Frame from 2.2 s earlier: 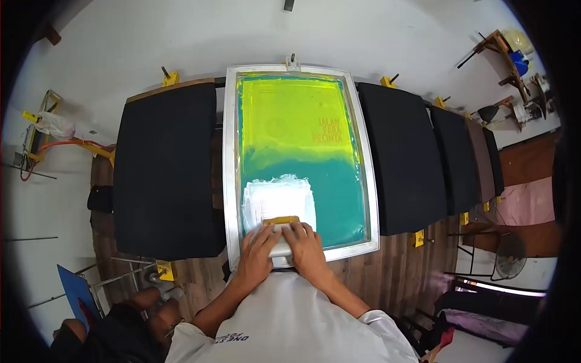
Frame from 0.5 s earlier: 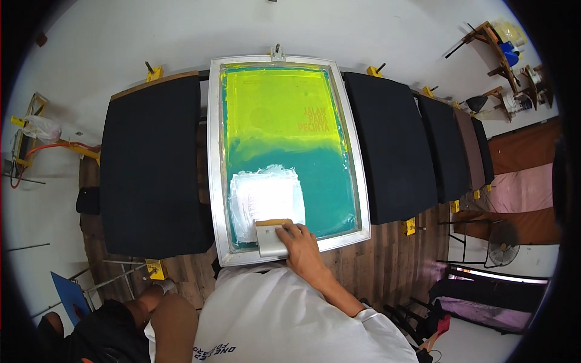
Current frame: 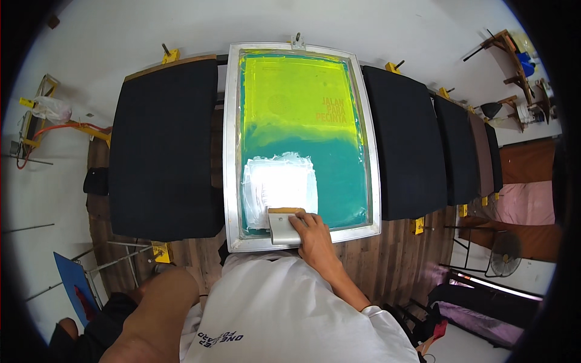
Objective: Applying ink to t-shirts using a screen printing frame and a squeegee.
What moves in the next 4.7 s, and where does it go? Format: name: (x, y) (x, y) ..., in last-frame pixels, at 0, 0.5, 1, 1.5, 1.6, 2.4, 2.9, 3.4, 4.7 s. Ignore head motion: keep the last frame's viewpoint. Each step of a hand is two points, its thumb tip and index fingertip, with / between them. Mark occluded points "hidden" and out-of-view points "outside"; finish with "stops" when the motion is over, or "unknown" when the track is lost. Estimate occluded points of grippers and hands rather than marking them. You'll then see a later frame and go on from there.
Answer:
metal-handled squeegee with yellow blade: (286, 226) (285, 224) (285, 224) (284, 231) (285, 234) (282, 191) (280, 175) (283, 233) (288, 226)
right hand: (305, 241)/(293, 217) (302, 239)/(291, 215) (301, 237)/(288, 217) (300, 245)/(288, 224) (301, 245)/(288, 224) (298, 201)/(284, 184) (297, 185)/(284, 172) (297, 239)/(288, 225) (301, 236)/(292, 215)

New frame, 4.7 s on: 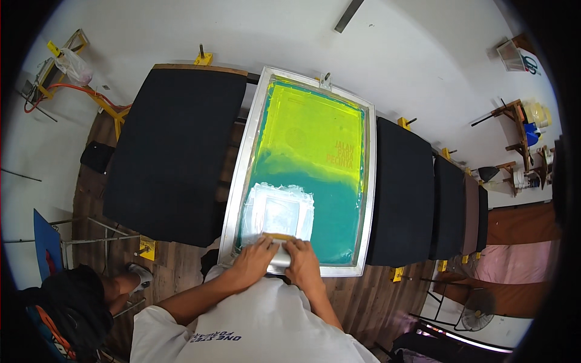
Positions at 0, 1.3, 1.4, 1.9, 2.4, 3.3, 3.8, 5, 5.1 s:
metal-handled squeegee with yellow blade: (280, 253) (279, 225) (276, 243) (279, 216) (278, 247) (277, 247) (272, 236) (289, 210) (289, 202)
left hand: (263, 256)/(274, 243) (259, 228)/(276, 215) (255, 249)/(272, 235) (259, 223)/(277, 208) (257, 253)/(275, 237) (259, 249)/(277, 235) (246, 242)/(268, 227) (280, 199)/(291, 200) (278, 196)/(289, 197)
right hand: (290, 264)/(286, 244) (290, 232)/(288, 219) (287, 254)/(284, 238) (291, 231)/(287, 215) (291, 253)/(286, 240) (290, 255)/(289, 243) (275, 245)/(276, 230) (298, 224)/(299, 206) (299, 217)/(298, 200)

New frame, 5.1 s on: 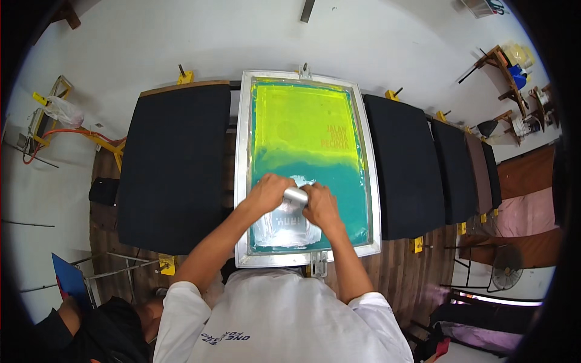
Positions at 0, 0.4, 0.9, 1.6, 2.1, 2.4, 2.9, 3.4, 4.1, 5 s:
metal-handled squeegee with yellow blade: (294, 194) (298, 190) (272, 185) (274, 226) (283, 239) (291, 221) (284, 232) (268, 224) (287, 215) (277, 197)
left hand: (283, 190)/(293, 189) (283, 190)/(293, 187) (255, 189)/(266, 183) (258, 236)/(269, 220) (268, 251)/(281, 232) (272, 238)/(284, 216) (268, 249)/(276, 228) (265, 235)/(263, 218) (279, 227)/(284, 212) (262, 206)/(276, 191)
right hand: (307, 207)/(302, 190) (310, 202)/(305, 186) (288, 194)/(280, 184) (292, 233)/(280, 219) (298, 242)/(288, 235) (296, 227)/(294, 215) (285, 235)/(284, 229) (275, 219)/(274, 218) (301, 232)/(290, 211) (292, 203)/(282, 191)

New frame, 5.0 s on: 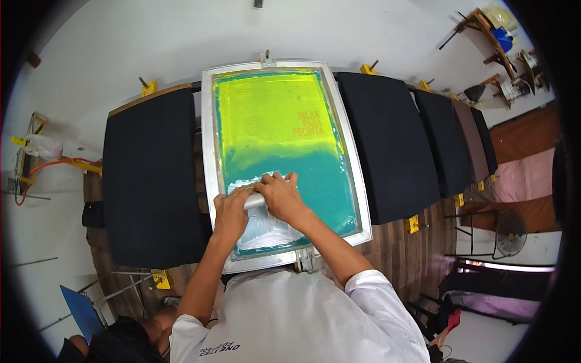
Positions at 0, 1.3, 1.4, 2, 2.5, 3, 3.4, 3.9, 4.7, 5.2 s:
metal-handled squeegee with yellow blade: (253, 197) (289, 233) (290, 243) (280, 224) (266, 222) (273, 227) (258, 191) (257, 184) (272, 237) (274, 248)
left hand: (239, 208)/(251, 191) (274, 239)/(286, 225) (276, 252)/(288, 238) (258, 238)/(274, 219) (256, 234)/(262, 218) (259, 243)/(271, 221) (248, 198)/(257, 186) (242, 191)/(254, 181) (256, 246)/(269, 233) (258, 263)/(269, 244)
right hand: (270, 200)/(257, 189) (305, 243)/(295, 226) (306, 254)/(296, 235) (286, 231)/(286, 219) (287, 232)/(270, 215) (292, 238)/(276, 220) (275, 197)/(265, 186) (274, 190)/(265, 181) (292, 241)/(278, 230) (291, 256)/(278, 240)

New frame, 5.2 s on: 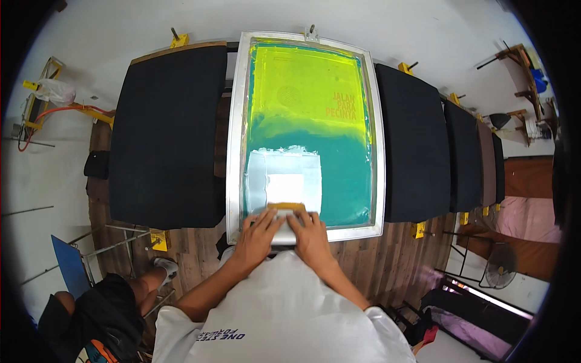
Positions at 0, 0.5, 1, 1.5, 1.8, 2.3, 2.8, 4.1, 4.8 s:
metal-handled squeegee with yellow blade: (285, 224) (286, 192) (277, 178) (276, 222) (276, 184) (284, 193) (287, 226) stops
left hand: (265, 238)/(281, 219) (268, 207)/(282, 185) (266, 185)/(279, 170) (263, 232)/(279, 210) (264, 192)/(279, 174) (268, 199)/(279, 186) (269, 234)/(283, 216) (265, 238)/(278, 221) (269, 237)/(282, 221)
right hand: (300, 235)/(290, 217) (303, 204)/(293, 187) (295, 185)/(286, 169) (290, 220)/(283, 211) (293, 188)/(285, 173) (300, 202)/(291, 185) (304, 235)/(291, 215) (298, 233)/(287, 218) (302, 234)/(292, 221)

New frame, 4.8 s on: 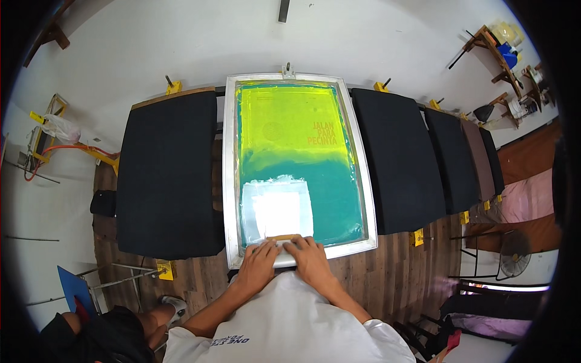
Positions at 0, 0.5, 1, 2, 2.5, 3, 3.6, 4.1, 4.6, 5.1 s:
metal-handled squeegee with yellow blade: (284, 251) (277, 209) (278, 219) (279, 222) (279, 226) (280, 230) (281, 236) (281, 237) (283, 243) (285, 248)
left hand: (268, 261)/(278, 246) (261, 220)/(269, 200) (262, 234)/(273, 211) (264, 238)/(278, 212) (263, 242)/(280, 216) (262, 248)/(279, 221) (264, 251)/(281, 227) (264, 255)/(281, 230) (264, 260)/(282, 236) (267, 262)/(283, 239)
right hand: (299, 256)/(288, 244) (292, 215)/(278, 201) (294, 228)/(280, 209) (289, 229)/(280, 214) (291, 235)/(281, 220) (292, 242)/(281, 226) (293, 245)/(283, 230) (291, 247)/(282, 235) (292, 252)/(284, 239) (298, 258)/(286, 243)

